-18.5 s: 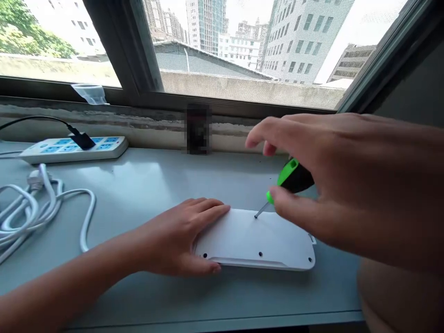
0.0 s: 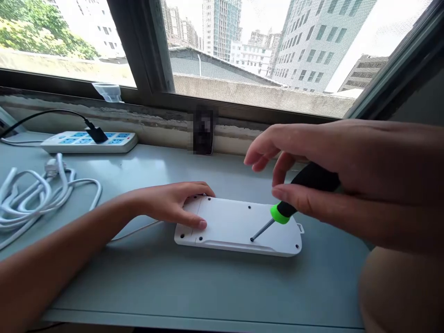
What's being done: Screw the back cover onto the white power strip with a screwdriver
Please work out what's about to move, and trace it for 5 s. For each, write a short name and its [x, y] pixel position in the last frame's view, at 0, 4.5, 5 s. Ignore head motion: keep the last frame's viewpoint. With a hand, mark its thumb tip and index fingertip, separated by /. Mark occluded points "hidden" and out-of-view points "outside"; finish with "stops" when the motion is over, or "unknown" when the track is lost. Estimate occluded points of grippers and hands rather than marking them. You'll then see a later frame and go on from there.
white power strip with screw-on back cover: [238, 227] [254, 228] [254, 229]
left hand: [207, 226]/[214, 203] [252, 236]/[257, 243] [252, 238]/[257, 250]

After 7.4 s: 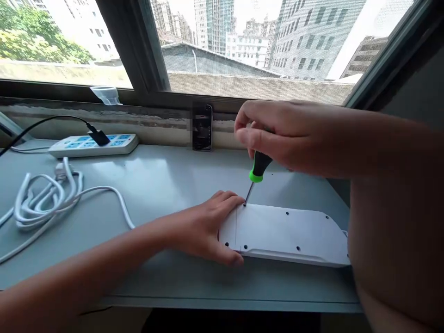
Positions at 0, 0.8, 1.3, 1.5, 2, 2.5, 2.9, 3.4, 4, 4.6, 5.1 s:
green and black screwdriver: [259, 166] [257, 166] [257, 166] [258, 167] [258, 166] [257, 165] [252, 156] [260, 165] [254, 170] [251, 167] [251, 166]
left hand: [237, 263]/[245, 205] [200, 141]/[197, 139] [197, 134]/[195, 141] [197, 143]/[193, 139] [209, 133]/[197, 138] [184, 135]/[181, 131] [185, 133]/[185, 128] [197, 135]/[195, 139] [194, 133]/[196, 139] [192, 137]/[190, 118] [188, 141]/[195, 118]
right hand: [237, 135]/[245, 147] [237, 140]/[239, 137] [239, 144]/[241, 143] [239, 143]/[240, 143] [242, 143]/[243, 144] [245, 140]/[242, 144] [243, 139]/[240, 145] [249, 144]/[247, 147] [234, 154]/[231, 137] [234, 147]/[230, 137] [236, 147]/[230, 134]

